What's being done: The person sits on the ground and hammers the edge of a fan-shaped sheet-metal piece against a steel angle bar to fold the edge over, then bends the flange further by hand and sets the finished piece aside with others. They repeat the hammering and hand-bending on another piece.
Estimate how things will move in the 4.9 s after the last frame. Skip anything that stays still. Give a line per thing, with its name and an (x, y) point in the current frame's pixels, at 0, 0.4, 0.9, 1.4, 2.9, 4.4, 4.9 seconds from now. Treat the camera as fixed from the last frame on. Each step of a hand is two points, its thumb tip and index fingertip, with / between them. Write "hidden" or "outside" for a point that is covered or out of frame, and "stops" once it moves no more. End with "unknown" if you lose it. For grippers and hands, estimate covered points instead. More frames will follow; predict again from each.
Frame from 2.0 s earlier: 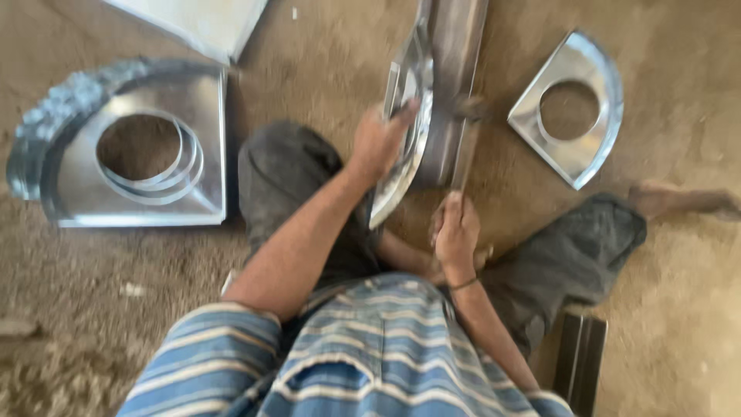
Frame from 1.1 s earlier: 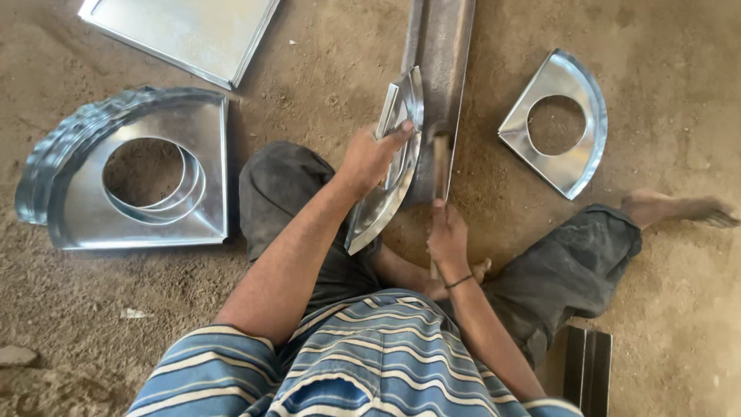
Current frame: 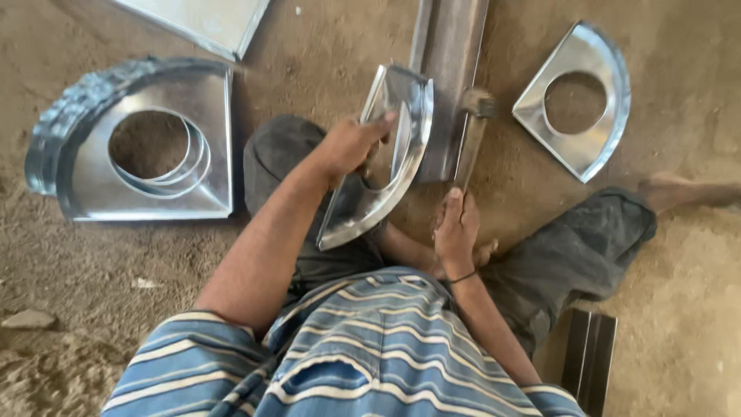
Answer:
fan-shaped sheet-metal piece with round hole: (382, 156) (377, 165) (364, 172) (362, 173) (400, 152) (412, 116) (409, 112)
wooden-handled hammer: (467, 162) (449, 173) (442, 163) (437, 166) (444, 166) (446, 185) (454, 193)
left hand: (393, 114)/(385, 147) (387, 124)/(380, 153) (383, 130)/(374, 161) (382, 129)/(376, 161) (416, 120)/(407, 145) (414, 122)/(415, 133) (410, 122)/(412, 128)
right hand: (453, 189)/(442, 205) (440, 194)/(434, 211) (435, 189)/(430, 202) (436, 185)/(430, 201) (446, 184)/(439, 200) (447, 207)/(441, 221) (447, 215)/(441, 228)

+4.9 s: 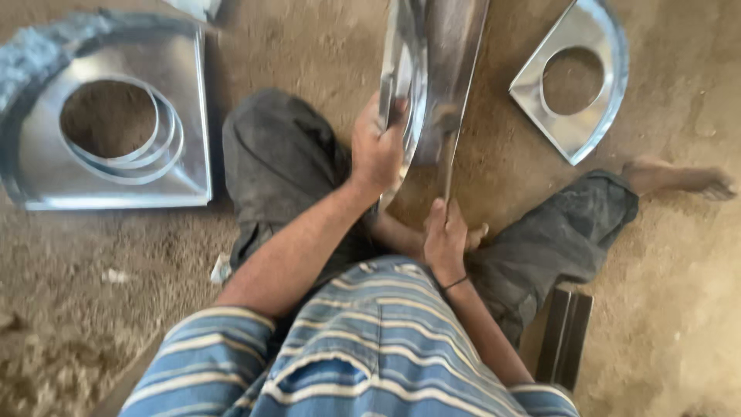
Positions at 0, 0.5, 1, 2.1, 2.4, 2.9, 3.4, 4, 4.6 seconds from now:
fan-shaped sheet-metal piece with round hole: (404, 87) (401, 66) (399, 54) (393, 52) (391, 50) (388, 44) (381, 46) (411, 71) (394, 62)
wooden-handled hammer: (446, 174) (443, 173) (435, 177) (446, 179) (447, 177) (432, 192) (425, 206) (486, 217) (468, 214)
left hand: (405, 98)/(407, 105) (397, 98)/(399, 105) (400, 92)/(400, 100) (393, 80)/(395, 80) (388, 79)/(391, 79) (382, 79)/(388, 78) (375, 80)/(380, 81) (364, 87)/(376, 90) (355, 77)/(372, 85)
right hand: (438, 197)/(431, 209) (439, 202)/(433, 215) (437, 201)/(433, 216) (439, 203)/(433, 218) (441, 205)/(434, 222) (436, 219)/(433, 235) (434, 230)/(433, 244) (474, 226)/(472, 233) (455, 229)/(454, 234)

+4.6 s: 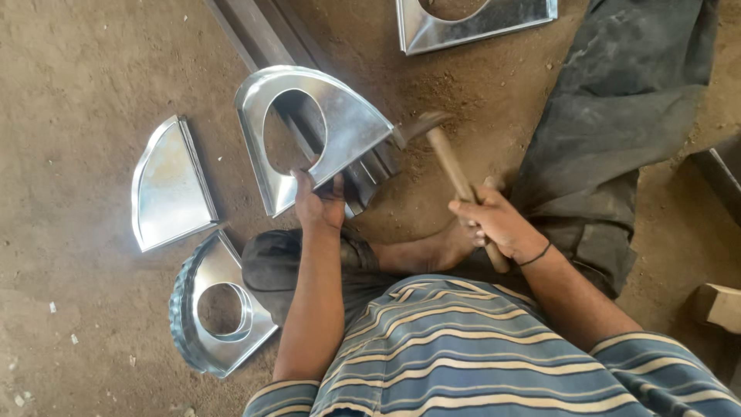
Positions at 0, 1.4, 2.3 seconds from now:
fan-shaped sheet-metal piece with round hole: (306, 133) (317, 150) outside
wooden-handled hammer: (457, 180) (472, 173) (457, 190)
left hand: (292, 170)/(311, 160) (307, 187)/(317, 175) (476, 16)/(485, 44)
right hand: (455, 204)/(463, 206) (455, 183)/(463, 187) (443, 184)/(445, 199)

